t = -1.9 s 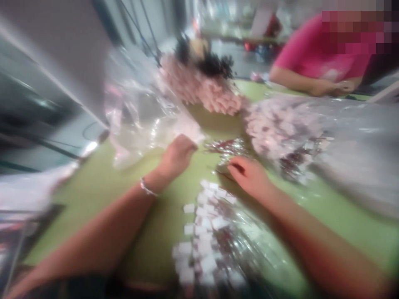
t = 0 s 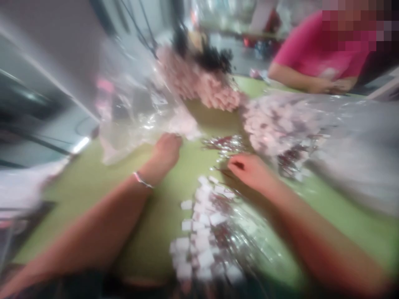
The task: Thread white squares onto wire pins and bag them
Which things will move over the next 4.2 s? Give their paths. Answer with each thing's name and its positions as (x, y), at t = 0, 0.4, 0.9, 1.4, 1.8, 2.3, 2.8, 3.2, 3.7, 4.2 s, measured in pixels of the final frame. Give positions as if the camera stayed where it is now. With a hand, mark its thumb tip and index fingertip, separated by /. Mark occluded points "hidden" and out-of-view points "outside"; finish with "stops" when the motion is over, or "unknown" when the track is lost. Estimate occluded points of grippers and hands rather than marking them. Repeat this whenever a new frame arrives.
small white square: hidden (194, 143) (208, 155) (212, 163) (214, 170) hidden hidden hidden hidden hidden
small white square: hidden hidden hidden hidden hidden hidden hidden (188, 141) (211, 155) (213, 159)
left hand: (175, 145)/(182, 147) (194, 147)/(196, 139) (212, 161)/(214, 153) (213, 165)/(214, 161) (216, 172)/(217, 169) (187, 144)/(192, 139) (185, 143)/(187, 141) (190, 143)/(189, 143) (211, 156)/(211, 152) (215, 160)/(215, 158)

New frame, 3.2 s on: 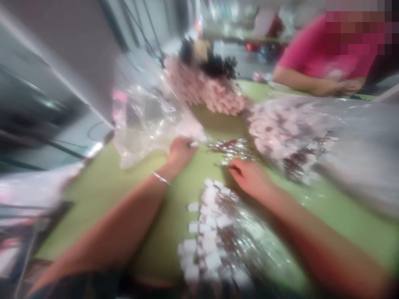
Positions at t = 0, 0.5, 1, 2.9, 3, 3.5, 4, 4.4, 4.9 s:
small white square: (194, 145) (217, 158) (219, 162) hidden hidden hidden hidden hidden hidden
small white square: hidden hidden hidden hidden hidden hidden hidden (198, 155) (206, 153)
left hand: (196, 147)/(195, 147) (217, 159)/(217, 155) (221, 163)/(221, 161) (201, 131)/(200, 128) (201, 129)/(197, 126) (192, 155)/(194, 144) (201, 156)/(204, 157) (196, 156)/(199, 157) (206, 156)/(208, 151)
right hand: (233, 169)/(231, 172) (236, 167)/(232, 171) (234, 171)/(232, 177) (233, 169)/(236, 176) (238, 164)/(237, 168) (236, 167)/(233, 167) (249, 159)/(244, 162) (244, 167)/(242, 170) (239, 168)/(236, 171)

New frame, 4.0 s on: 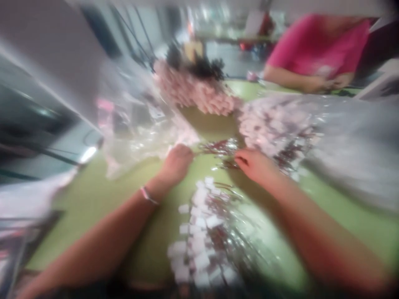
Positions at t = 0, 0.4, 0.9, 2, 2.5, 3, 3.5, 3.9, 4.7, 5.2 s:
small white square: hidden (190, 157) (196, 155) (212, 180) hidden hidden hidden hidden hidden hidden
wire pin: hidden (228, 163) (221, 165) (218, 181) hidden hidden hidden hidden hidden hidden
small white square: hidden hidden hidden hidden (187, 160) (188, 161) (192, 162) (207, 170) (206, 168) (213, 177)
wire pin: hidden hidden hidden hidden hidden (225, 160) (218, 167) (215, 172) (217, 172) (219, 179)
left hand: (192, 158)/(196, 159) (188, 158)/(191, 159) (196, 158)/(198, 153) (209, 175)/(208, 174) (185, 161)/(187, 160) (189, 161)/(191, 161) (192, 162)/(197, 161) (207, 172)/(210, 168) (206, 169)/(205, 166) (210, 178)/(211, 173)
right hand: (239, 159)/(235, 162) (235, 167)/(234, 170) (228, 168)/(226, 171) (222, 183)/(225, 190) (231, 163)/(228, 166) (230, 161)/(228, 162) (223, 170)/(223, 176) (220, 174)/(224, 183) (218, 171)/(227, 182) (219, 178)/(225, 188)

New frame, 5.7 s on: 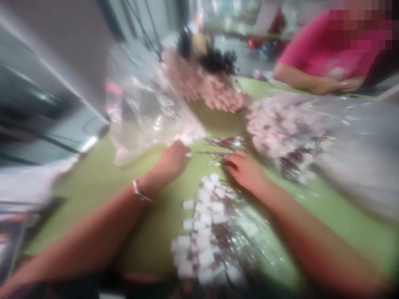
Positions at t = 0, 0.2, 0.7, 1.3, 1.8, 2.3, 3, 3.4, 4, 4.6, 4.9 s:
small white square: (188, 154) (193, 157) (210, 161) (214, 170) (217, 170) (216, 172) hidden hidden hidden hidden hidden
wire pin: hidden hidden (221, 167) (222, 177) (222, 174) (226, 178) hidden hidden hidden hidden hidden
small white square: hidden hidden hidden hidden hidden hidden (193, 147) (211, 164) (216, 170) (216, 172) (219, 178)
wire pin: hidden hidden hidden hidden hidden hidden (231, 161) (221, 168) (222, 174) (222, 176) (225, 181)
left hand: (188, 156)/(189, 156) (192, 158)/(194, 155) (210, 163)/(212, 160) (212, 171)/(216, 168) (214, 172)/(218, 168) (206, 158)/(207, 147) (192, 151)/(193, 144) (212, 165)/(214, 161) (216, 172)/(215, 168) (215, 172)/(214, 171) (216, 180)/(219, 178)
right hand: (228, 164)/(226, 165) (228, 165)/(227, 168) (225, 169)/(227, 177) (222, 178)/(230, 187) (223, 176)/(227, 184) (223, 182)/(227, 190) (234, 164)/(234, 168) (225, 171)/(226, 177) (224, 172)/(227, 182) (224, 177)/(228, 186) (226, 177)/(233, 186)

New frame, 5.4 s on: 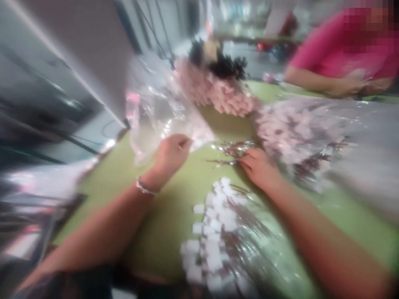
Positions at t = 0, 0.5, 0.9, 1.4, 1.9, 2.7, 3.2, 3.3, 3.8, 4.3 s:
small white square: hidden (190, 148) (196, 151) (221, 168) (224, 175) hidden hidden hidden hidden hidden
wire pin: hidden (238, 161) (235, 165) (230, 171) (230, 178) hidden hidden hidden hidden hidden
small white square: hidden hidden hidden hidden hidden hidden (194, 146) (196, 149) (203, 152) (212, 159)
left hand: (191, 143)/(193, 148) (187, 150)/(190, 145) (196, 152)/(196, 150) (220, 168)/(221, 166) (223, 175)/(223, 172) (192, 149)/(199, 150) (193, 142)/(195, 144) (196, 144)/(198, 145) (203, 152)/(206, 148) (213, 161)/(214, 158)
right hand: (242, 162)/(237, 162) (243, 160)/(240, 164) (239, 169)/(239, 174) (235, 174)/(234, 180) (234, 179)/(234, 186) (242, 163)/(238, 160) (224, 162)/(222, 166) (216, 160)/(217, 163) (228, 156)/(228, 160) (229, 165)/(231, 173)

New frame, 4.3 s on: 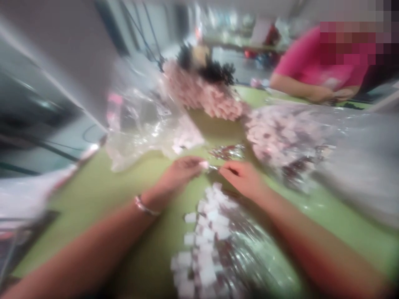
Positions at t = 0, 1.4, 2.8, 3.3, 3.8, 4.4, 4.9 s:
small white square: hidden (184, 152) (205, 165) (210, 171) (211, 192) hidden hidden
wire pin: hidden (225, 163) (214, 171) (217, 175) hidden hidden hidden
small white square: hidden hidden hidden hidden hidden (186, 154) (196, 161)
wire pin: hidden hidden hidden hidden hidden (230, 162) (216, 169)
left hand: (205, 168)/(205, 164) (181, 154)/(183, 153) (204, 166)/(203, 164) (209, 174)/(211, 172) (180, 150)/(178, 152) (185, 158)/(190, 146) unknown
right hand: (221, 170)/(224, 179) (230, 163)/(228, 166) (217, 176)/(223, 184) (219, 179)/(222, 186) (222, 191)/(228, 199) (235, 164)/(233, 167) (221, 172)/(220, 177)

